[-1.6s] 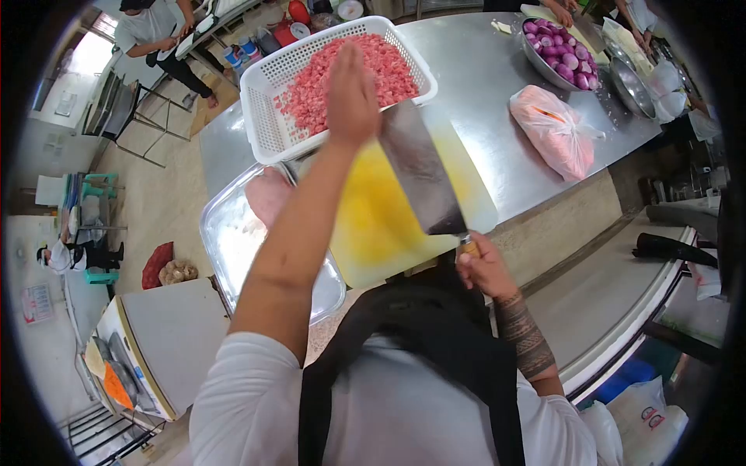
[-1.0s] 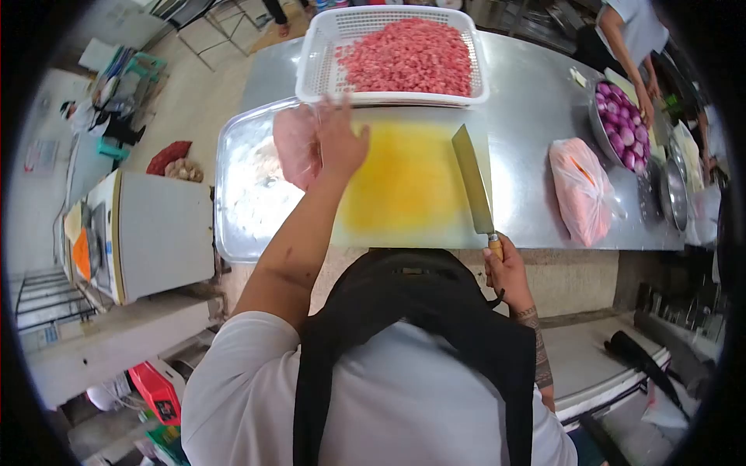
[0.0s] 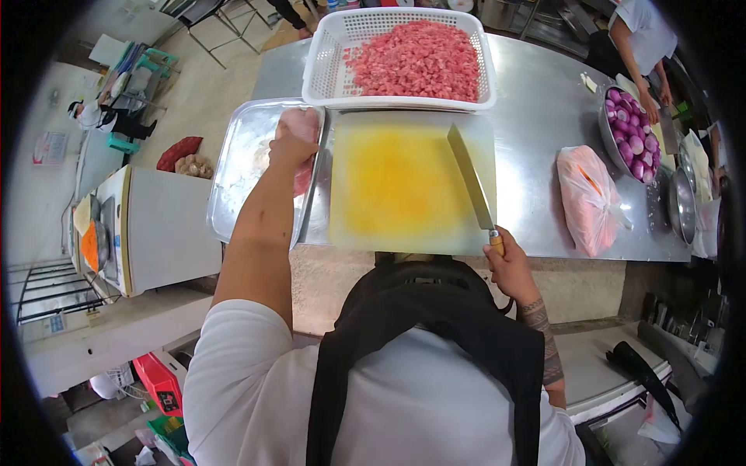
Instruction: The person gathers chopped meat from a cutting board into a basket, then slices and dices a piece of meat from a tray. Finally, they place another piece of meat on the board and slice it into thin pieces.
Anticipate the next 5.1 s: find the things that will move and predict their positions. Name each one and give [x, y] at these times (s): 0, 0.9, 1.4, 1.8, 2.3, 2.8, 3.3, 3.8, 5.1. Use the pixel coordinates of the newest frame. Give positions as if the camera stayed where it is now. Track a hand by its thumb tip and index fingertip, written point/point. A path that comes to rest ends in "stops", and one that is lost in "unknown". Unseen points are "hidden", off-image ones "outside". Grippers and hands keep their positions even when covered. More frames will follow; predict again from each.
cleaver with wooden handle: [472, 182] [473, 178] [472, 176] [471, 176] [474, 175] [467, 175] [470, 178] [452, 175] [394, 167]
slab of raw pink meat: [301, 146] [310, 159] [411, 185] [411, 185] [411, 185] [411, 185] [411, 185] [408, 188] [386, 199]
rectangular metal tray: [259, 171] [259, 171] [259, 171] [251, 185] [209, 235] [195, 173] [269, 178] stops
left hand: [317, 150]/[278, 125] [311, 162]/[296, 153] [356, 187]/[333, 171] [274, 209]/[269, 206] [172, 241]/[176, 244] [204, 212]/[199, 208] [328, 191]/[316, 191] [399, 214]/[381, 192] [378, 195]/[371, 152]
right hand: [486, 247]/[491, 231] [489, 245]/[493, 229] [488, 242]/[490, 227] [488, 239]/[489, 226] [485, 239]/[488, 227] [473, 242]/[481, 230] [477, 246]/[487, 226] [466, 242]/[467, 216] [436, 226]/[437, 213]

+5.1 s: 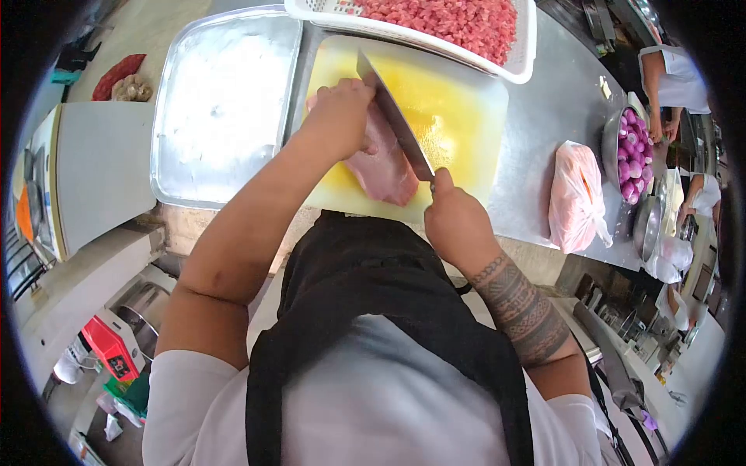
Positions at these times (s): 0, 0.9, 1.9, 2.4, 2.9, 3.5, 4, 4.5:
cleaver with wooden handle: [396, 119] [409, 140] [372, 93] [404, 148] [406, 127] [358, 77] [372, 102] [394, 135]
left hand: [363, 148]/[365, 91] [363, 126]/[362, 93] [360, 115]/[358, 84] stops
right hand: [436, 204]/[440, 189] [445, 223]/[450, 212] [411, 178]/[411, 133] [442, 232]/[446, 218] [445, 220]/[450, 206] [392, 154]/[399, 103] [409, 189]/[413, 168] [430, 219]/[437, 205]

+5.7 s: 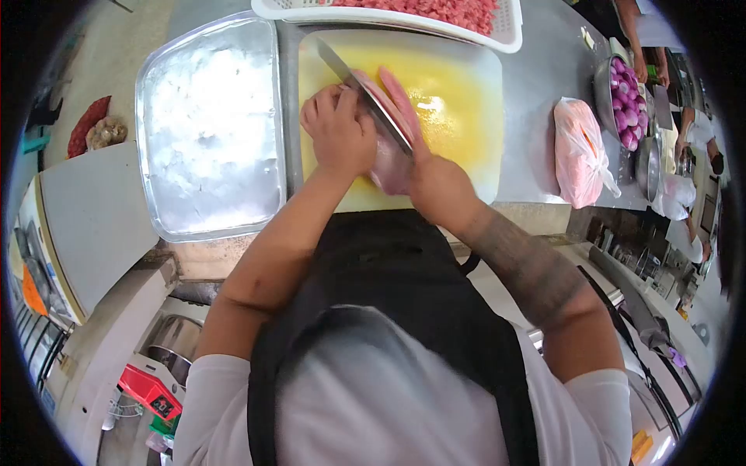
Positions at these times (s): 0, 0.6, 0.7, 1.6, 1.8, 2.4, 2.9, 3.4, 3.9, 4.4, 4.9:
cleaver with wooden handle: [365, 96] [397, 136] [399, 140] [483, 137] [485, 141] [488, 141] [473, 134] [405, 135] [351, 81] [367, 105] [388, 134]
slab of raw pink meat: [382, 146] [386, 149] [385, 148] [379, 145] [367, 135] [361, 125] [384, 146] stops
left hand: [361, 115]/[353, 89] [358, 107]/[353, 88] [360, 109]/[356, 89] [441, 208]/[449, 198] [436, 211]/[442, 202] [431, 186]/[432, 175] [357, 123]/[351, 101] [356, 122]/[359, 96] [358, 123]/[354, 92] stops
right hand: [418, 175]/[420, 158] [440, 213]/[444, 200] [447, 213]/[450, 202] [494, 215]/[503, 201] [487, 214]/[497, 203] [484, 213]/[494, 205] [488, 196]/[495, 166] [457, 205]/[446, 141] [403, 143]/[382, 73] [405, 182]/[399, 113] [434, 207]/[417, 149]

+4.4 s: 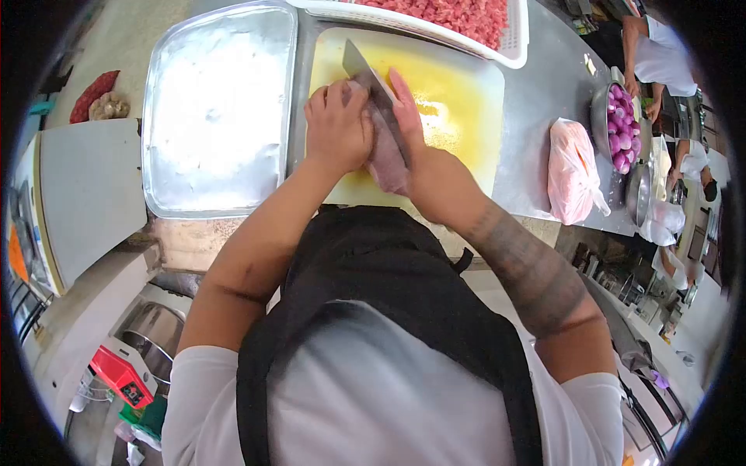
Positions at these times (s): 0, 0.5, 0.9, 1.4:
cleaver with wooden handle: [377, 99] [392, 129] [405, 154] [405, 133]
right hand: [404, 177]/[405, 109] [429, 205]/[419, 147] [444, 236]/[437, 182] [447, 214]/[442, 148]

